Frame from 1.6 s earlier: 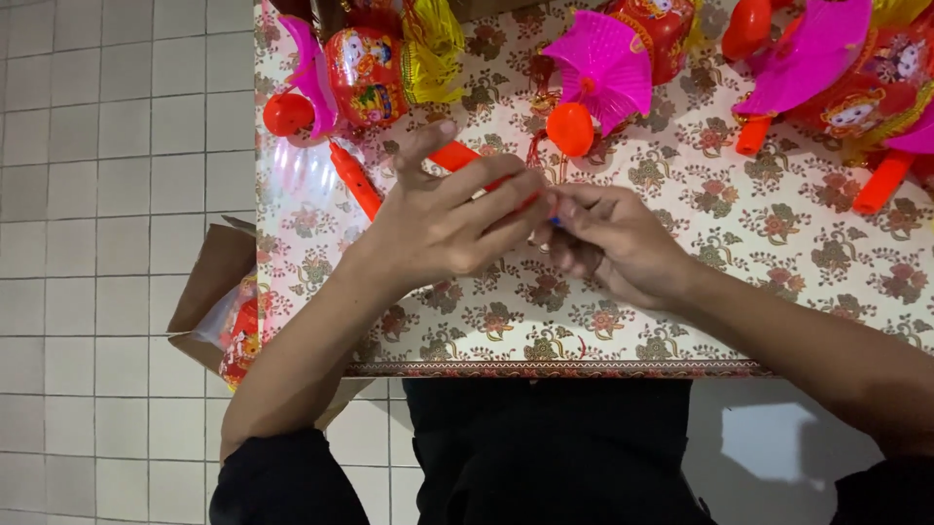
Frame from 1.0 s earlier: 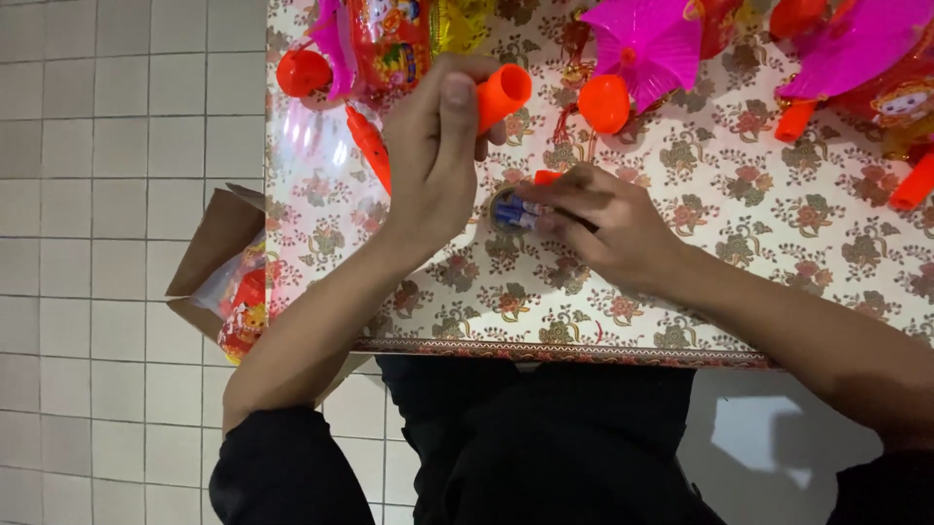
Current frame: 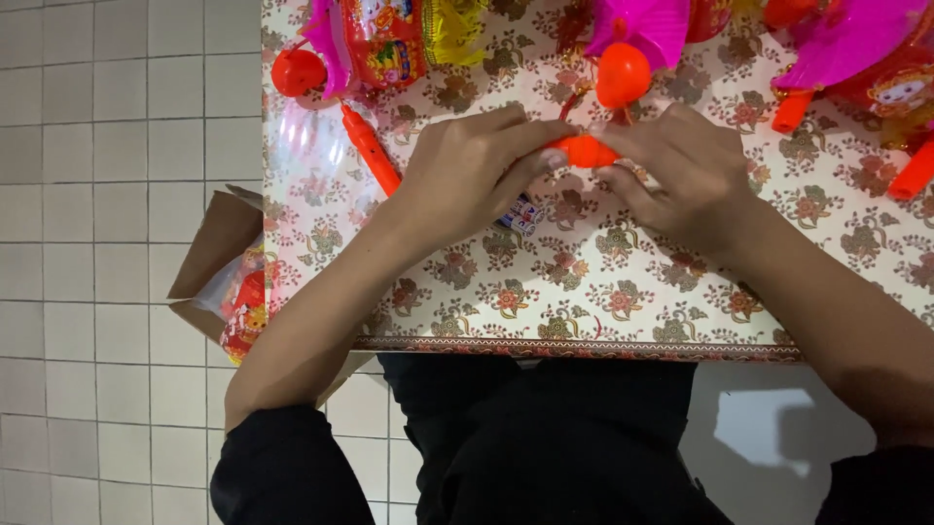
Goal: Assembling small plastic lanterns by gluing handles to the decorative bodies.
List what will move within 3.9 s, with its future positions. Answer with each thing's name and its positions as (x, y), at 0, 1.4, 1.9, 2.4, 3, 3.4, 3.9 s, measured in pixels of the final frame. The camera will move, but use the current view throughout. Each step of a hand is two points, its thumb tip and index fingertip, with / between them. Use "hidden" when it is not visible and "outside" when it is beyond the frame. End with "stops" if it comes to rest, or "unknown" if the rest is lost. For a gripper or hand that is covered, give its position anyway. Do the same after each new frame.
orange lantern handle: (555, 152) (574, 174) (573, 182) (568, 172) (557, 166) (567, 158) (568, 175)
left hand: (552, 150)/(565, 128) (573, 175)/(577, 157) (567, 174)/(576, 172) (584, 167)/(573, 145) (568, 176)/(543, 138) (574, 169)/(577, 120) (555, 156)/(553, 148)
right hand: (599, 156)/(601, 135) (625, 188)/(616, 151) (624, 165)/(607, 164) (608, 183)/(624, 160) (615, 169)/(619, 165) (613, 166)/(612, 148) (606, 170)/(614, 161)

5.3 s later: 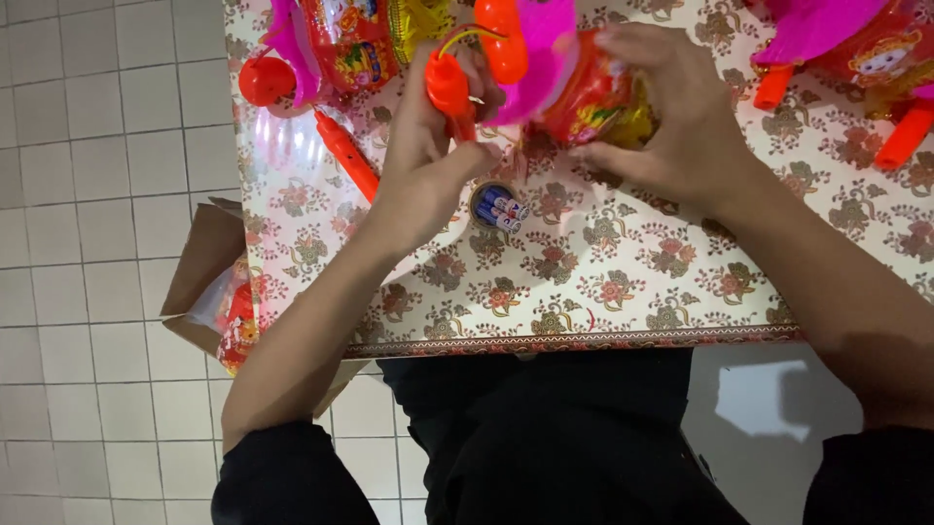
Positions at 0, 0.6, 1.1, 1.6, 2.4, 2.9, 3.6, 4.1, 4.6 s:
red lantern with pink roof: (581, 85) (562, 89) (510, 62) (522, 73) (530, 79) (553, 89) (596, 116) (578, 107) (566, 100)
orange lantern handle: (454, 102) (451, 105) (398, 92) (416, 106) (430, 108) (452, 123) (453, 150) (445, 139) (440, 134)
left hand: (499, 159)/(477, 92) (535, 146)/(471, 79) (462, 101)/(409, 61) (478, 126)/(434, 84) (470, 121)/(442, 90) (499, 150)/(470, 86) (549, 205)/(484, 131) (526, 188)/(465, 123) (516, 169)/(452, 120)
right hand: (575, 161)/(607, 42) (586, 176)/(623, 55) (547, 218)/(543, 210) (555, 228)/(561, 208) (577, 186)/(601, 202) (554, 258)/(563, 209) (563, 227)/(559, 241) (545, 221)/(531, 197) (552, 217)/(529, 196)

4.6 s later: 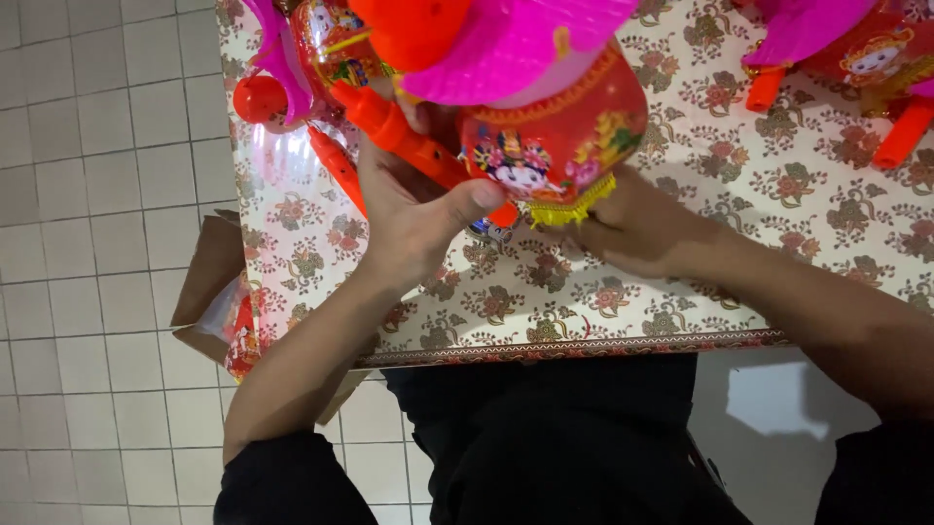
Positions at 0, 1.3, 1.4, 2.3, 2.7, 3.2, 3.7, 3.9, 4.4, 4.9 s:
red lantern with pink roof: (552, 109) (578, 125) (549, 109) (554, 105) (545, 102) (548, 113) (550, 170) (548, 160) (563, 97) (592, 110)
orange lantern handle: (420, 150) (447, 148) (425, 137) (446, 165) (434, 160) (419, 142) (406, 135) (402, 136) (445, 150) (476, 164)
left hand: (496, 183)/(433, 136) (521, 195)/(469, 121) (500, 181)/(447, 111) (537, 185)/(461, 114) (527, 178)/(452, 111) (504, 178)/(438, 125) (477, 221)/(449, 108) (478, 214)/(443, 107) (537, 184)/(463, 114) (543, 180)/(498, 125)
right hand: (545, 224)/(522, 204) (690, 116)/(664, 154) (688, 136)/(635, 152) (630, 170)/(609, 193) (638, 212)/(608, 224) (598, 207)/(598, 212) (630, 137)/(634, 115) (621, 141)/(629, 177) (676, 107)/(679, 70) (613, 180)/(597, 143)

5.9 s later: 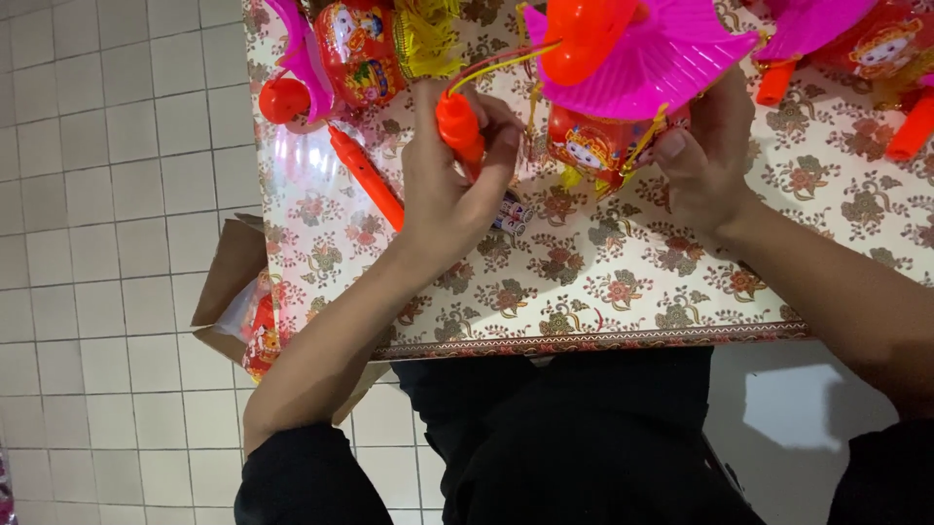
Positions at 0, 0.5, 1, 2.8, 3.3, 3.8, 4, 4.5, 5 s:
red lantern with pink roof: (620, 99) (616, 129) (626, 83) hidden hidden hidden hidden hidden hidden
orange lantern handle: (463, 134) (427, 119) (397, 86) hidden outside hidden hidden hidden hidden
red lantern with pink roof: (355, 52) (355, 52) (355, 52) (355, 52) (355, 52) (355, 52) (355, 52) outside (468, 85)
left hand: (510, 133)/(486, 120) (485, 122)/(458, 93) (368, 57)/(449, 51) outside outside outside (472, 23)/outside (296, 47)/outside (502, 77)/(513, 34)
right hand: (662, 125)/(661, 51) (655, 157)/(647, 98) (663, 99)/(672, 18) unknown

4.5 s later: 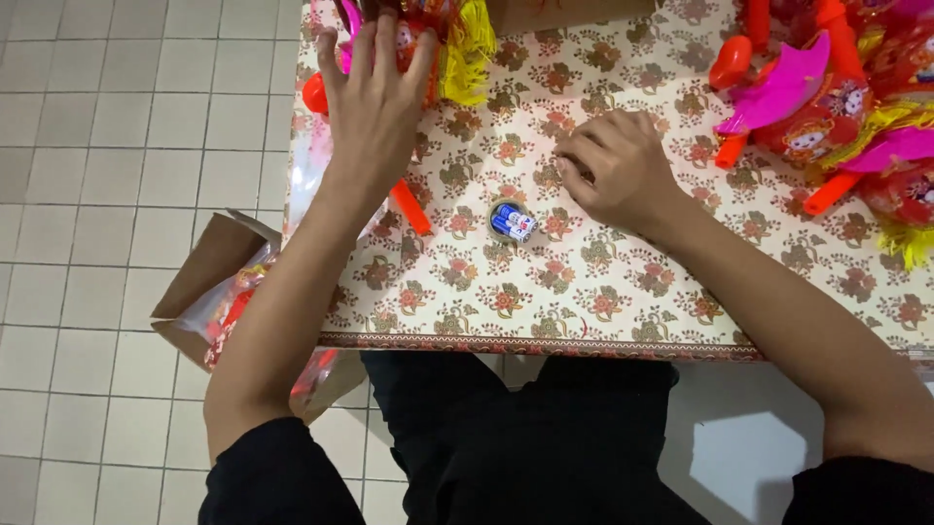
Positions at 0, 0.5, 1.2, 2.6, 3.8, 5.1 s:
red lantern with pink roof: (409, 55) (536, 142) (641, 93) (596, 104) stops
orange lantern handle: (406, 201) (406, 201) (470, 184) (575, 185) (585, 189) (571, 190)
left hand: (379, 106)/(421, 33) (542, 144)/(562, 114) (500, 192)/(479, 139) (537, 169)/(551, 136) (552, 181)/(553, 119) (562, 196)/(555, 173)
right hand: (565, 162)/(558, 149) (553, 201)/(593, 96) (650, 141)/(691, 64) (585, 222)/(580, 187) (586, 215)/(584, 204) (579, 193)/(571, 178)

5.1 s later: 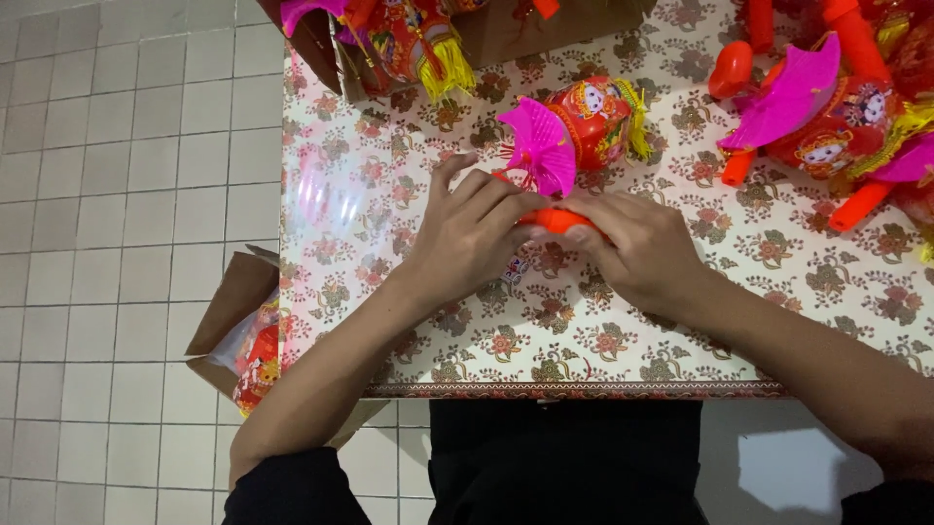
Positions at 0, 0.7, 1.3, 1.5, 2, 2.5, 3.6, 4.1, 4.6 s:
orange lantern handle: (559, 222) (589, 220) (589, 222) (581, 246) (569, 225) (572, 246) (560, 237) (523, 234) (537, 238)
left hand: (550, 227)/(542, 201) (523, 198)/(516, 183) (539, 218)/(540, 181) (556, 247)/(569, 197) (534, 217)/(544, 196) (537, 221)/(549, 200) (555, 257)/(559, 220) (522, 224)/(541, 212) (551, 273)/(563, 210)
right hand: (569, 224)/(561, 202) (575, 226)/(585, 205) (575, 230)/(583, 211) (577, 258)/(581, 233) (592, 254)/(605, 241) (610, 286)/(603, 269) (590, 247)/(602, 233) (553, 281)/(559, 265) (534, 267)/(540, 262)

